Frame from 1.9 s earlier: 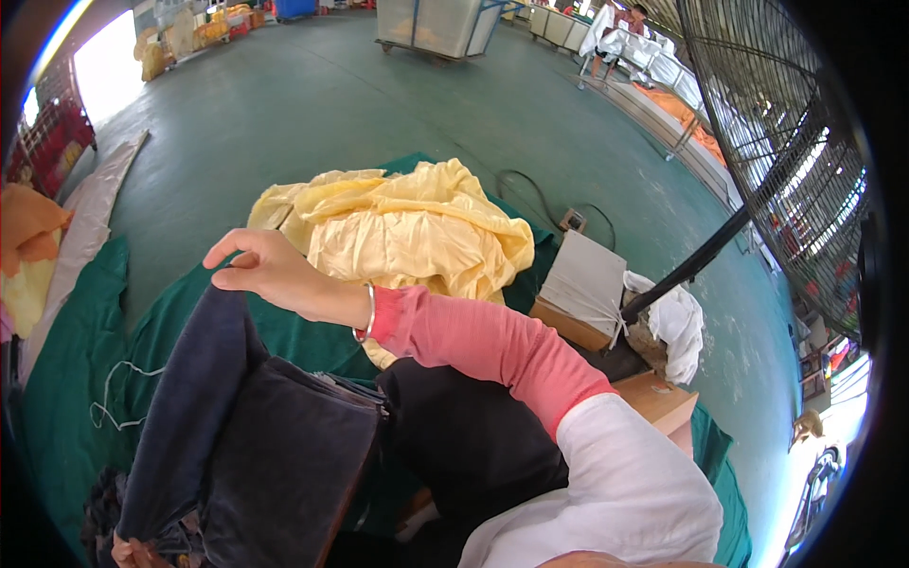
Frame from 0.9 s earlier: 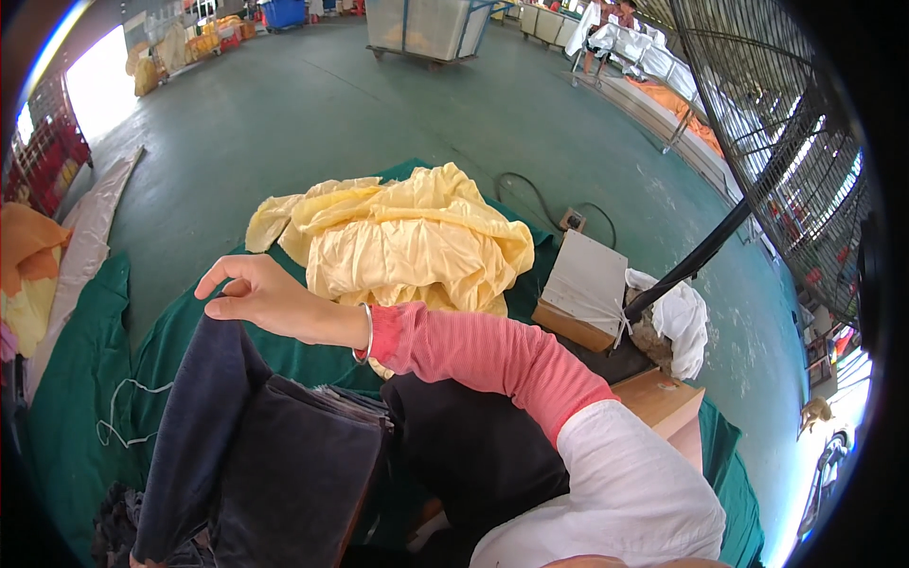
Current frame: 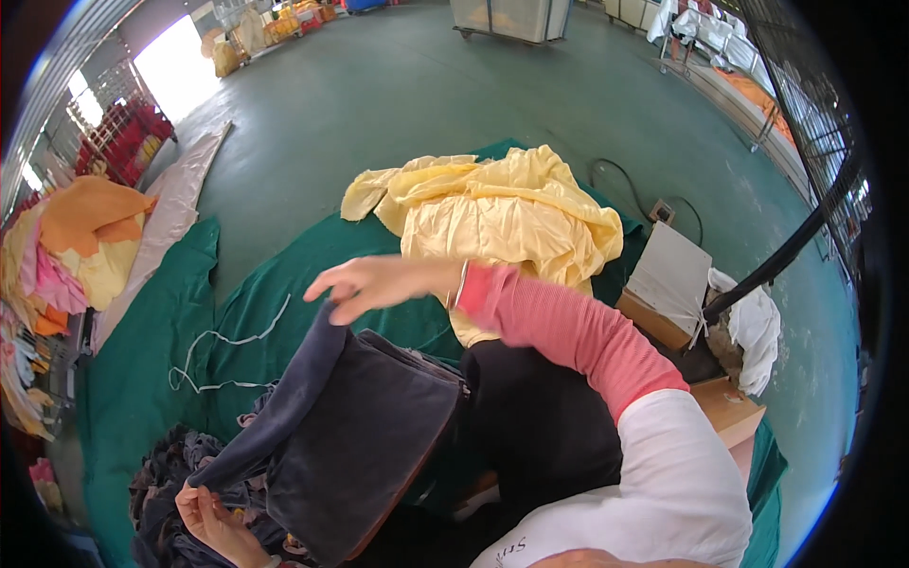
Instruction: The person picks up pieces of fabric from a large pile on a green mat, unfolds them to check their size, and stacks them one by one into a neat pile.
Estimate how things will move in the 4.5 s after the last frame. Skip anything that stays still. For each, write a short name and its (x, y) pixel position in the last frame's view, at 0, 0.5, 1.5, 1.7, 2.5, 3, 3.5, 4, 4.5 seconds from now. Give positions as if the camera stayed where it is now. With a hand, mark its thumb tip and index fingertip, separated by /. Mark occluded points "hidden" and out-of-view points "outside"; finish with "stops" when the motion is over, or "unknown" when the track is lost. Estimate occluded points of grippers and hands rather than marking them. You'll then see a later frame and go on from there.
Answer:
dark blue-gray towel: (284, 405) (238, 482) (235, 475) (235, 478) (232, 485) (237, 477) stops
yellow satin cloth: (497, 227) (487, 235) (577, 145) (567, 159) (522, 231) (515, 260) (560, 114) (614, 167) (618, 165)
right hand: (344, 312)/(327, 304) (564, 229)/(572, 226) (659, 53)/(668, 48) (668, 54)/(680, 50) (571, 118)/(556, 125) (549, 281)/(538, 283) (657, 45)/(655, 39) (686, 81)/(682, 81) (695, 80)/(690, 83)

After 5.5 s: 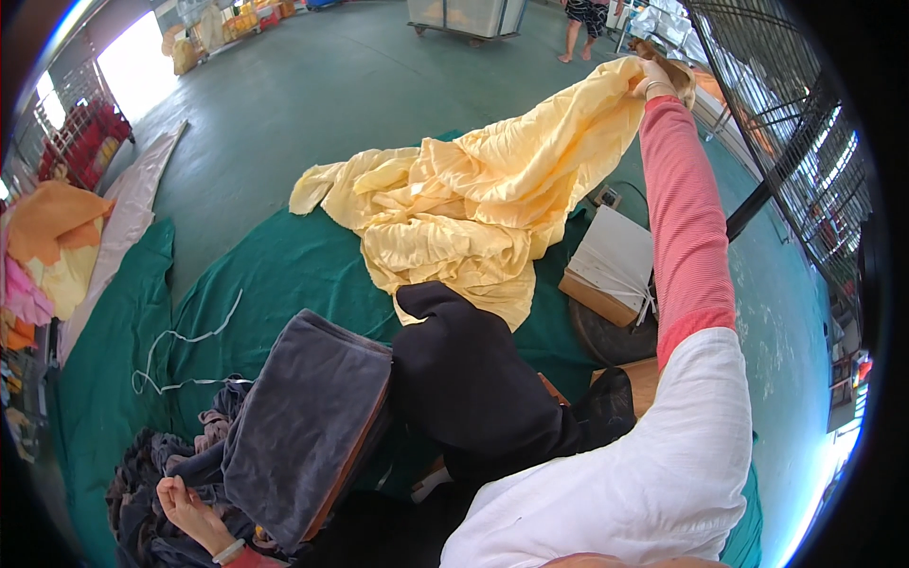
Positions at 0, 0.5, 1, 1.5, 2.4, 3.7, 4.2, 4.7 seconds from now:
dark blue-gray towel: (199, 464) (185, 476) (186, 474) (186, 475) (182, 477) (175, 318) (194, 359) (191, 346)
yellow satin cloth: (554, 149) (531, 143) (530, 143) (527, 139) (643, 89) stops
left hand: (164, 483)/(168, 490) (159, 491)/(159, 495) (156, 487)/(160, 494) (159, 491)/(160, 495) (142, 461)/(139, 466) (79, 395)/(73, 402) (92, 443)/(86, 447) (94, 457)/(91, 466)
right hand: (608, 73)/(612, 63) (613, 59)/(612, 58) (611, 58)/(606, 54) (609, 55)/(600, 50) (513, 53)/(500, 59) (247, 182)/(269, 194) (220, 227)/(222, 230) (238, 195)/(242, 194)

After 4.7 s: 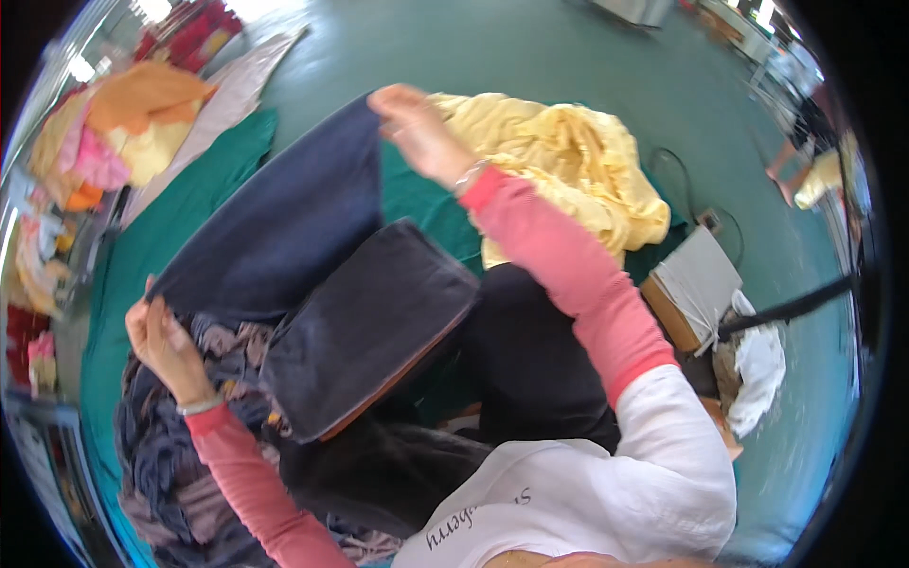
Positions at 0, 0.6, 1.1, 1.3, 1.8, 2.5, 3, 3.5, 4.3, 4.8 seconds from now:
dark blue-gray towel: (291, 227) (365, 316) (354, 275) (362, 324) (373, 327) (382, 328) stops
dark blue-gray towel: hidden hidden hidden hidden hidden hidden (238, 388) (207, 270) (296, 223) (270, 241)
left hand: (155, 305)/(149, 312) (262, 437)/(249, 444) (262, 345)/(244, 313) (282, 410)/(275, 385) (279, 353)/(263, 329) (313, 461)/(310, 463) (195, 376)/(187, 374) (144, 253)/(154, 231) (213, 258)/(236, 229) (171, 270)/(181, 260)
right hand: (377, 100)/(381, 100) (486, 191)/(475, 191) (433, 198)/(421, 174) (454, 263)/(439, 243) (410, 324)/(366, 281) (403, 332)/(358, 289) (399, 329)/(358, 292) (327, 250)/(319, 233) (366, 102)/(344, 103) (371, 123)/(353, 95)

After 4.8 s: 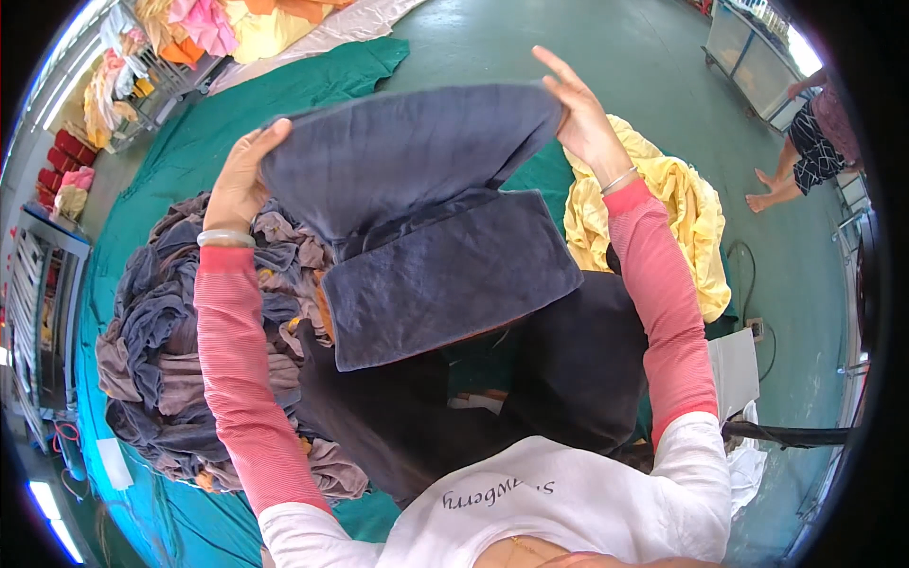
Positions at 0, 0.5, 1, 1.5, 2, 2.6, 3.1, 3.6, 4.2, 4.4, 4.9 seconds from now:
dark blue-gray towel: (405, 149) (407, 146) (493, 253) (461, 238) (496, 263) (459, 268) (443, 274) stops
dark blue-gray towel: hidden hidden hidden hidden hidden hidden hidden (289, 192) (435, 127) (464, 150) (413, 157)
left hand: (284, 132)/(296, 128) (263, 132)/(258, 112) (249, 346)/(238, 346) (346, 278)/(327, 237) (290, 323)/(295, 297) (306, 271)/(301, 251) (272, 409)/(256, 393) (222, 158)/(234, 154) (412, 106)/(443, 95) (405, 216)/(408, 182) (307, 155)/(311, 145)
right hand: (539, 93)/(528, 61) (545, 86)/(543, 63) (701, 221)/(688, 168) (526, 213)/(532, 195) (517, 257)/(513, 228) (449, 304)/(445, 237) (461, 310)/(452, 246) (446, 205)/(442, 166) (482, 138)/(466, 127) (535, 89)/(524, 89) (545, 92)/(536, 85)

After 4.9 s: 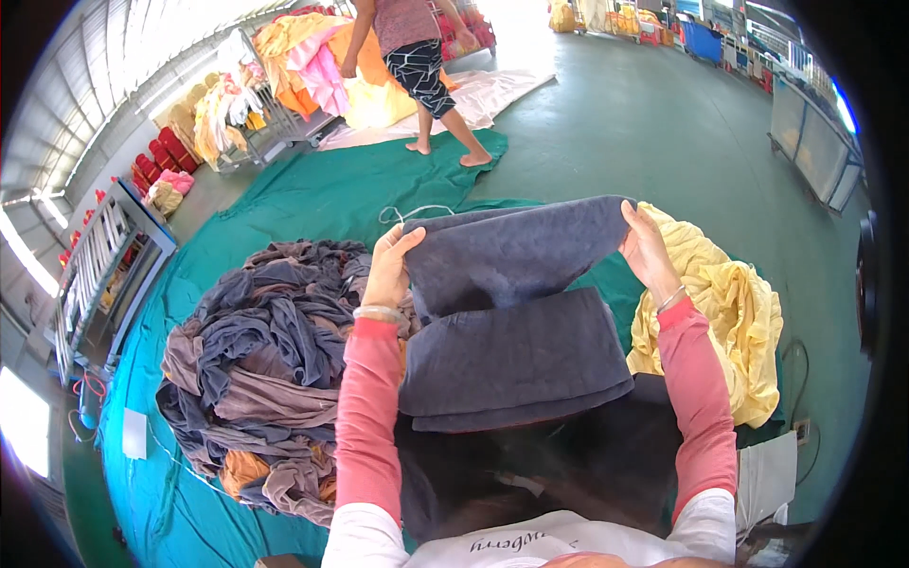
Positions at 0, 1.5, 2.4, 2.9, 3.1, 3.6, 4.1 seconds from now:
dark blue-gray towel: (511, 256) (523, 264) (528, 267) (530, 269) (534, 269) (540, 265) (552, 261)
left hand: (423, 236)/(427, 229) (428, 261)/(423, 255) (438, 255)/(430, 253) (440, 257)/(432, 253) (442, 257)/(435, 253) (440, 258)/(434, 254) (422, 255)/(418, 249)
right hand: (624, 207)/(617, 200) (636, 223)/(634, 207) (647, 226)/(644, 210) (648, 231)/(646, 216) (650, 232)/(648, 217) (654, 235)/(648, 223) (634, 232)/(633, 218)

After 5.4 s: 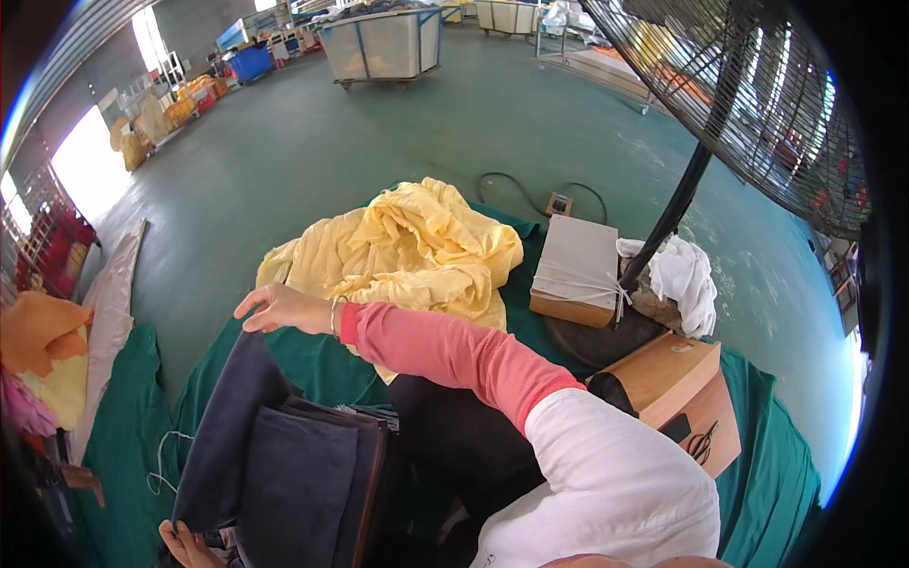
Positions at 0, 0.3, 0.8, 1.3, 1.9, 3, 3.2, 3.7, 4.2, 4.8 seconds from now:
dark blue-gray towel: (227, 426) (211, 449) (215, 454) (216, 454) (218, 448) (221, 445) (222, 445) (224, 446) (223, 446) (197, 474)
left hand: (180, 526)/(174, 522) (179, 532)/(175, 527) (175, 518)/(171, 523) (175, 512)/(172, 517) (176, 515)/(172, 522) (177, 511)/(173, 517) (178, 511)/(175, 518) (179, 509)/(176, 517) (180, 511)/(176, 517) (166, 553)/(157, 556)
right hand: (245, 327)/(239, 318) (236, 329)/(224, 321) (246, 311)/(235, 301) (254, 307)/(244, 300) (255, 307)/(247, 298) (261, 304)/(252, 296) (261, 304)/(253, 296) (262, 305)/(255, 297) (262, 305)/(256, 296) (250, 295)/(236, 283)

